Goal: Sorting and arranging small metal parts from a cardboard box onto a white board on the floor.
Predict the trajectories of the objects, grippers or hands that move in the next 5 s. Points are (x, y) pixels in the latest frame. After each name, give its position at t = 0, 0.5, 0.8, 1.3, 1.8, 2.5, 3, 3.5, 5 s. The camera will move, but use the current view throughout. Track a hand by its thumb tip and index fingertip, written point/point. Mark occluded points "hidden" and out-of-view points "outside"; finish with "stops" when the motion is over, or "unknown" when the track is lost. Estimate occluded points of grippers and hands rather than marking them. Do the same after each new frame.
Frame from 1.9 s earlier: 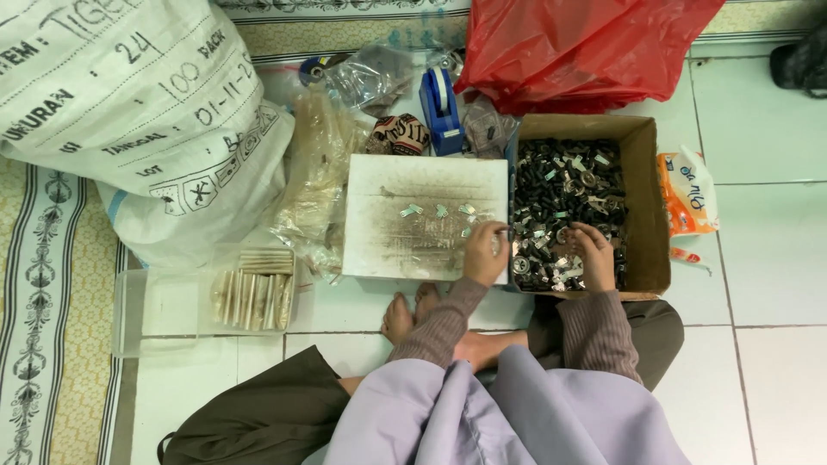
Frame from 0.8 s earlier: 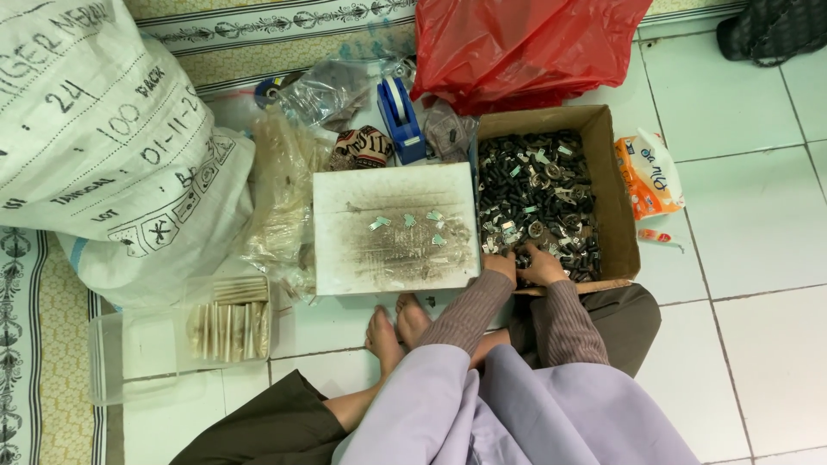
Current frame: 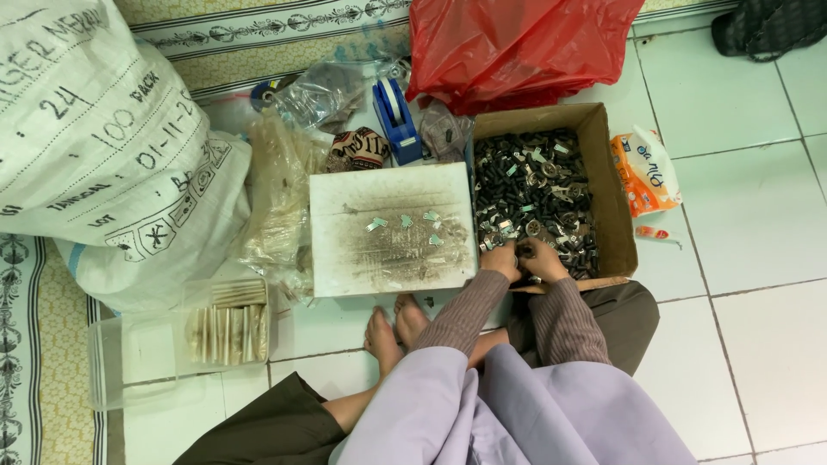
small metal part with green label: hidden hidden hidden (524, 232) (523, 230) (526, 229) (519, 228) (522, 228) (412, 243)
left hand: (515, 270)/(511, 250) (512, 235)/(494, 215) (512, 233)/(491, 215) (515, 234)/(499, 215) (522, 229)/(523, 226) (519, 233)/(525, 225) (511, 219)/(515, 217) (517, 230)/(517, 221) (409, 250)/(401, 243)
right hand: (517, 258)/(517, 243) (500, 284)/(508, 257) (502, 282)/(504, 268) (527, 234)/(527, 228) (526, 236)/(527, 228) (526, 235)/(525, 235) (528, 234)/(527, 228) (526, 231)/(527, 227) (417, 246)/(410, 239)

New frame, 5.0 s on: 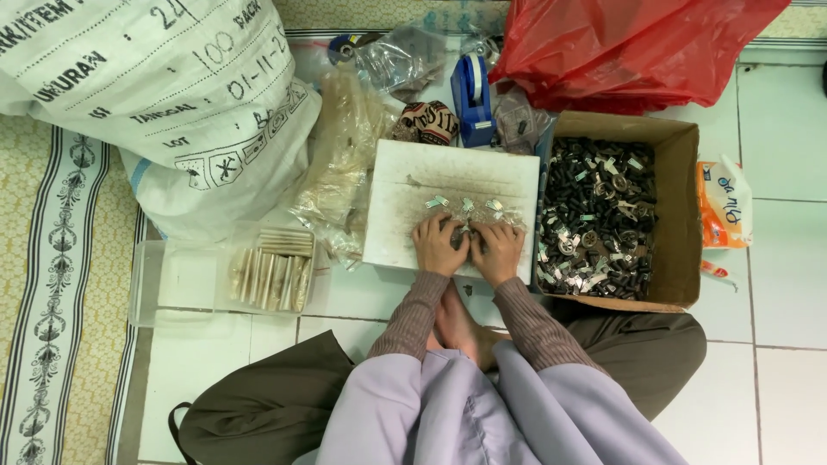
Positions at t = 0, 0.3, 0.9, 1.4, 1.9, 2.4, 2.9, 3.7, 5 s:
small metal part with green label: hidden hidden hidden hidden hidden hidden (575, 234) (579, 232) (546, 224)
left hand: (465, 235)/(459, 226) (463, 234)/(458, 225) (482, 219)/(483, 212) (557, 266)/(562, 255) (556, 271)/(561, 259) (558, 265)/(562, 250) (574, 226)/(572, 218) (575, 225)/(581, 220) (539, 219)/(536, 221)
right hand: (476, 233)/(471, 224) (472, 233)/(469, 229) (548, 219)/(549, 207) (560, 272)/(565, 260) (560, 278)/(564, 267) (561, 266)/(562, 264) (600, 237)/(600, 230) (608, 232)/(607, 228) (567, 231)/(563, 227)

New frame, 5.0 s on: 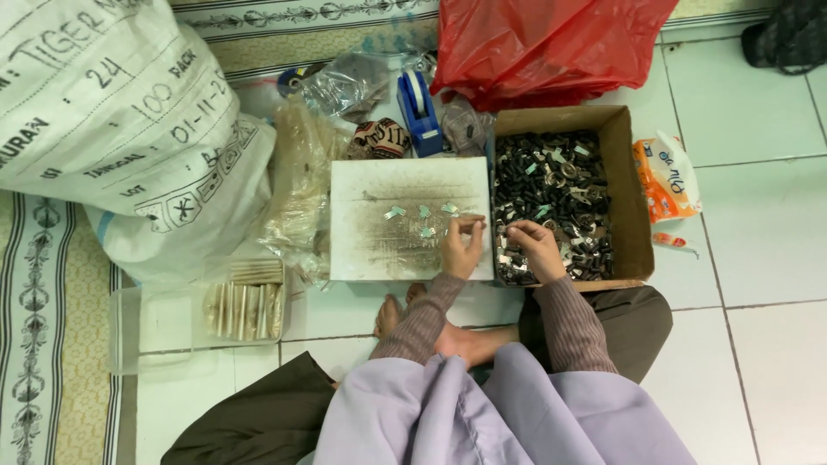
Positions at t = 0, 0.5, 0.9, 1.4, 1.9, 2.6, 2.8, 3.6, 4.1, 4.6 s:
small metal part with green label: (494, 225) (401, 233) (396, 238) (396, 235) (394, 235) (397, 229) stops
left hand: (478, 221)/(477, 224) (396, 238)/(393, 231) (399, 245)/(388, 231) (394, 242)/(386, 234) (392, 240)/(386, 234) (505, 211)/(511, 200) (522, 245)/(534, 217) (522, 241)/(528, 240) (529, 226)/(525, 218) (531, 220)/(524, 211)
right hand: (509, 228)/(505, 226) (417, 236)/(415, 228) (400, 235)/(399, 228) (399, 238)/(399, 230) (399, 240)/(396, 237) (507, 221)/(511, 207) (522, 248)/(530, 238) (516, 261)/(518, 244) (539, 222)/(540, 221) (533, 226)/(535, 215)

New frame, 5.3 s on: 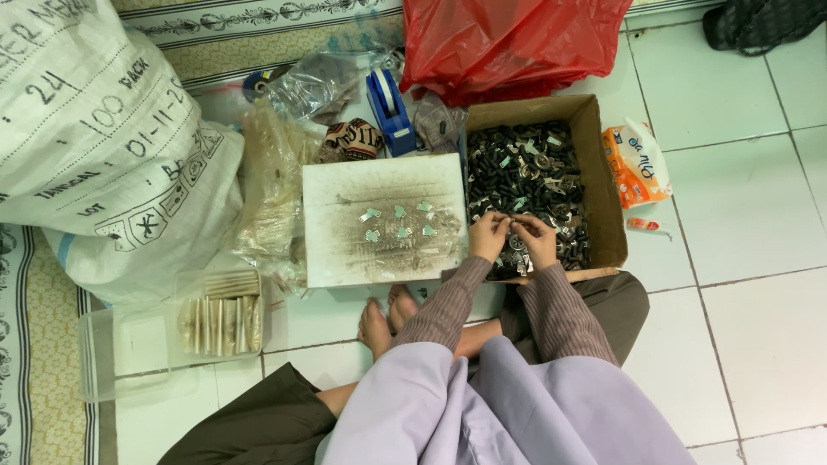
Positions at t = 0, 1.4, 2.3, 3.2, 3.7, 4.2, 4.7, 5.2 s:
small metal part with green label: (510, 221) (516, 219) (495, 216) (433, 243) (430, 250) (430, 247) (426, 243) (428, 239)
left hand: (508, 219)/(507, 217) (506, 218)/(504, 211) (492, 216)/(492, 210) (427, 258)/(421, 245) (426, 256)/(422, 247) (427, 253)/(422, 243) (427, 250)/(421, 239) (422, 246)/(420, 237)
right hand: (509, 223)/(512, 213) (522, 220)/(526, 214) (499, 220)/(501, 214) (435, 250)/(443, 241) (439, 252)/(442, 245) (438, 243)/(436, 240) (435, 240)/(435, 230) (430, 242)/(431, 234)

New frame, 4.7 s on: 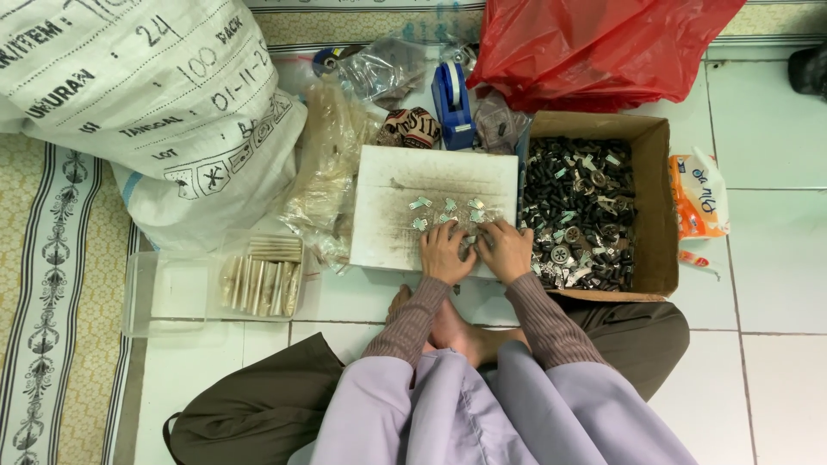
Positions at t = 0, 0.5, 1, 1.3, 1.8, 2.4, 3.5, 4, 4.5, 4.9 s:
small metal part with green label: (469, 239) (472, 235) (479, 230) stops
left hand: (469, 246)/(464, 234) (465, 241)/(464, 232) (495, 228)/(493, 218) (567, 249)/(570, 229) (536, 275)/(548, 245) (542, 272)/(541, 249) (560, 218)/(557, 217) (557, 216)/(552, 213) (556, 211)/(551, 209) (556, 209)/(553, 207)
right hand: (479, 237)/(480, 228) (474, 239)/(476, 231) (518, 219)/(524, 206) (569, 233)/(572, 223) (544, 268)/(546, 253) (544, 275)/(543, 262) (546, 244)/(550, 230) (546, 234)/(548, 219) (544, 228)/(547, 209) (546, 233)/(551, 215)

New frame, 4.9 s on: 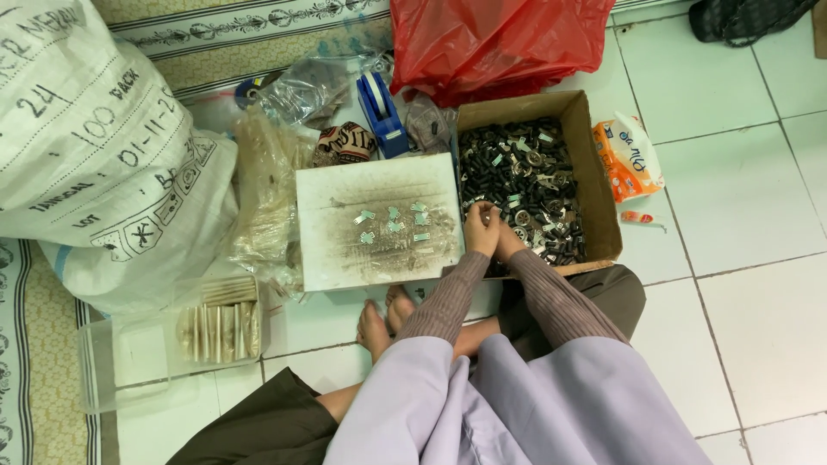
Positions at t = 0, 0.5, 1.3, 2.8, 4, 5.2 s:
small metal part with green label: (487, 214) (504, 219) (486, 219) (412, 241) (402, 245) (401, 249)
left hand: (494, 208)/(490, 206) (502, 216)/(499, 209) (481, 218)/(477, 214) (392, 251)/(391, 247) (391, 259)/(386, 252) (511, 249)/(513, 238)
right hand: (489, 234)/(490, 215) (520, 231)/(526, 200) (514, 225)/(512, 221) (416, 249)/(412, 240) (398, 247)/(403, 245) (501, 245)/(496, 235)

